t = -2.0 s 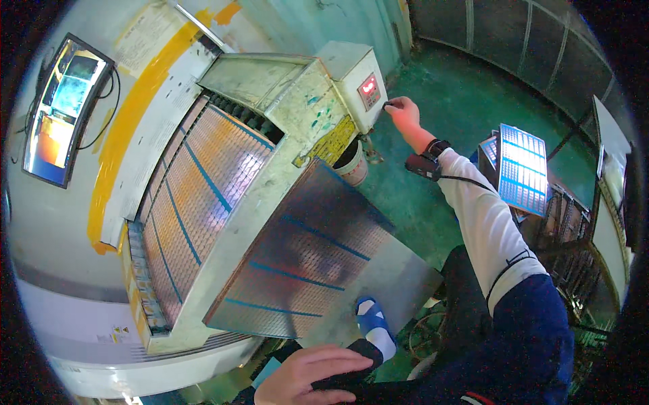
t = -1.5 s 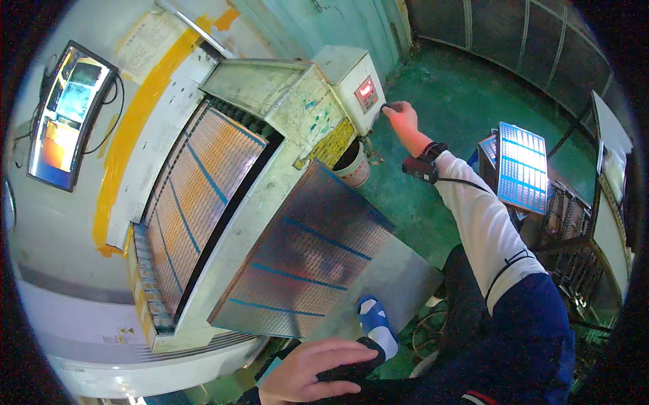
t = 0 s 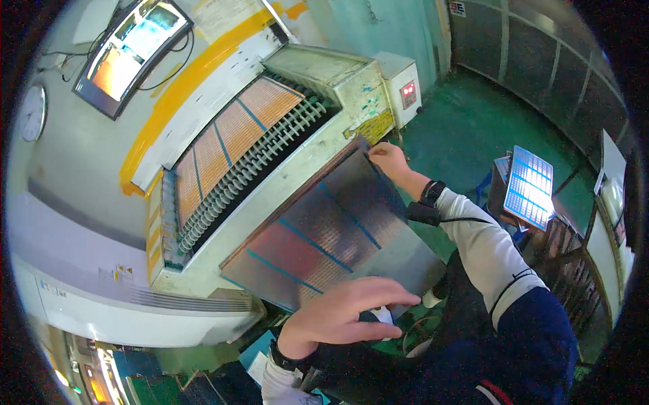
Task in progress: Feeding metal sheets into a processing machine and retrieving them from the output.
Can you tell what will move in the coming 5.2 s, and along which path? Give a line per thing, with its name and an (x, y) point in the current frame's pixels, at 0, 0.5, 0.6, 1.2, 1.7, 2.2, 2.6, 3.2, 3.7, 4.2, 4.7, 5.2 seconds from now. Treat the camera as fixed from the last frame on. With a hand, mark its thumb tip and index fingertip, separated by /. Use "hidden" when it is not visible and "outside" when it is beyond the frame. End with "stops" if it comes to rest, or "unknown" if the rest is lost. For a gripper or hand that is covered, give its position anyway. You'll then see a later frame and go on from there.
copper sheet with blue stripes: (316, 229) (298, 243) (300, 240) (295, 247) (281, 261) (285, 276) (260, 294) (172, 229) (199, 205) (205, 176) stops
copper sheet with blue stripes: hidden hidden hidden hidden hidden (290, 250) (290, 250) (290, 250) (290, 250) (290, 250) (313, 220) (311, 225)
left hand: (398, 331)/(418, 297) (401, 337)/(416, 304) (399, 341)/(414, 308) (402, 345)/(417, 312) (226, 268)/(222, 267) (230, 297)/(232, 297) (194, 298)/(195, 287) (300, 268)/(317, 259) unknown
right hand: (370, 158)/(370, 153) (362, 150)/(365, 140) (368, 151)/(370, 143) (368, 156)/(367, 151) (366, 152)/(367, 147) (350, 206)/(353, 194) (306, 238)/(310, 228) (277, 182)/(275, 184) (274, 182)/(274, 188) (281, 183)/(286, 190) (375, 150)/(376, 140) (377, 152)/(381, 144)

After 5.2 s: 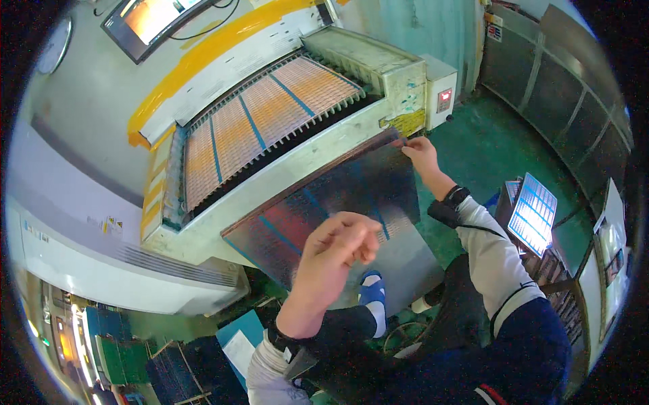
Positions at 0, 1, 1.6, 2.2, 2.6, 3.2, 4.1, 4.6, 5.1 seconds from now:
copper sheet with blue stripes: (324, 208) (329, 256) (252, 173) (259, 181) (253, 180) (247, 170) (256, 154) (191, 145) (191, 145)
copper sheet with blue stripes: hidden (277, 287) (277, 287) (277, 287) (277, 287) (277, 287) (277, 287) (330, 224) (332, 228)
left hand: (353, 223)/(370, 224) (428, 330)/(435, 308) (433, 336)/(441, 314) (430, 336)/(441, 311) (428, 337)/(440, 311) (427, 340)/(440, 311) (422, 344)/(437, 314) stops
right hand: (405, 148)/(409, 142) (331, 238)/(334, 230) (338, 193)/(328, 186) (338, 204)/(332, 203) (331, 196)/(326, 195) (318, 182)/(314, 187) (312, 164)/(306, 168) (398, 143)/(401, 139) (402, 152)/(405, 137)

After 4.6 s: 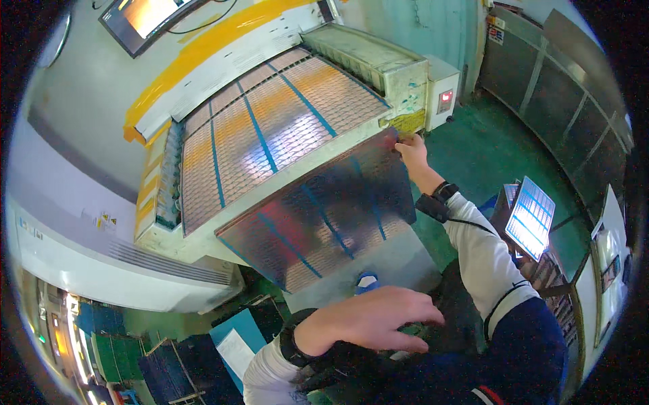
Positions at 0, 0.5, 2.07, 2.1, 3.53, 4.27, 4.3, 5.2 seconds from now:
copper sheet with blue stripes: (327, 216) (329, 219) (287, 268) (287, 270) (242, 195) (232, 156) (233, 154) (272, 127)
left hand: (424, 348)/(440, 319) (425, 345)/(440, 316) (433, 334)/(441, 304) (432, 333)/(441, 303) (437, 338)/(448, 310) (425, 353)/(450, 327) (424, 353)/(450, 327) (426, 330)/(449, 299)
right hand: (396, 143)/(399, 139) (400, 151)/(403, 137) (326, 228)/(326, 219) (324, 231)/(325, 222) (328, 226)/(323, 231) (288, 198)/(284, 208) (287, 197)/(283, 207) (275, 181)/(272, 196)

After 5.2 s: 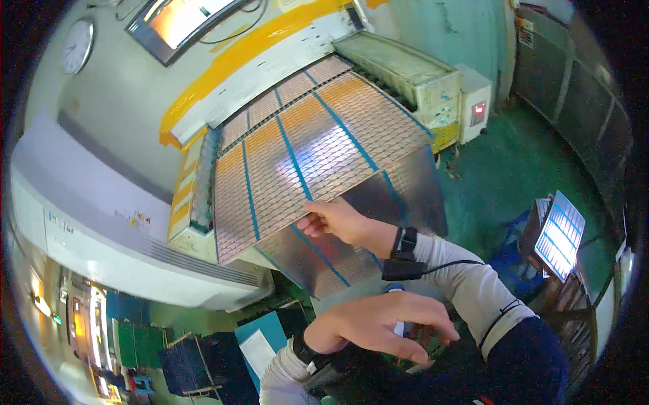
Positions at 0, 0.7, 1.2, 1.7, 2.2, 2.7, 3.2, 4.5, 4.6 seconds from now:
copper sheet with blue stripes: (299, 160) (348, 82) stops
left hand: (422, 364)/(452, 336) (396, 304)/(411, 281) (364, 268)/(376, 255) (372, 270)/(384, 257) (377, 271)/(387, 258) stops
right hand: (307, 202)/(304, 215) (465, 157)/(463, 163) (485, 131)/(483, 137) (484, 130)/(483, 136) unknown

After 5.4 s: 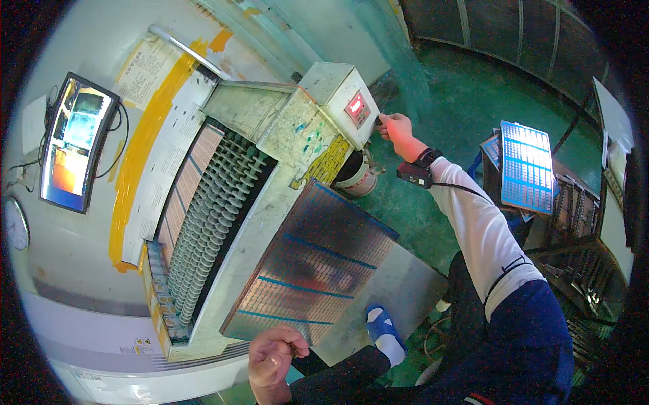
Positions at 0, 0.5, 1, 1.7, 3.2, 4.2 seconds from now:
copper sheet with blue stripes: (308, 266) (308, 266) (308, 266) (308, 266) (296, 332) (200, 274)
left hand: (274, 359)/(293, 336) (276, 360)/(294, 336) (277, 360)/(293, 337) (277, 357)/(298, 333) (225, 350)/(217, 346) (198, 351)/(209, 351)
right hand: (380, 114)/(381, 119) (379, 114)/(382, 119) (379, 114)/(382, 120) (341, 179)/(342, 176) (312, 290)/(305, 279) (235, 226)/(241, 236)

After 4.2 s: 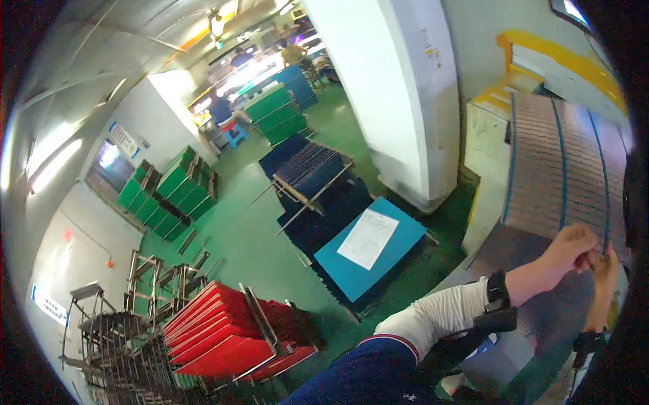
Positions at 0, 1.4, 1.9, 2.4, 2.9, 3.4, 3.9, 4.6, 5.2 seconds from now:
copper sheet with blue stripes: (563, 172) (601, 172) (601, 165) (608, 157) (608, 157) (608, 157) (608, 157) (608, 157) hidden
copper sheet with blue stripes: (522, 258) (522, 258) (522, 258) (522, 258) (522, 258) (566, 283) (567, 284) (558, 305) hidden
left hand: (593, 236)/(589, 247) (597, 257)/(598, 266) (597, 258)/(595, 267) (598, 251)/(599, 261) (532, 192)/(527, 186) (516, 214)/(508, 195) (520, 214)/(507, 197) (610, 289)/(614, 283) unknown
right hand: (612, 243)/(604, 245) (591, 217)/(599, 203) (587, 199)/(595, 188) (562, 265)/(575, 252) (595, 302)/(608, 299) (596, 312)/(606, 309) (592, 333)/(594, 338) (567, 293)/(569, 294) (610, 286)/(606, 290)

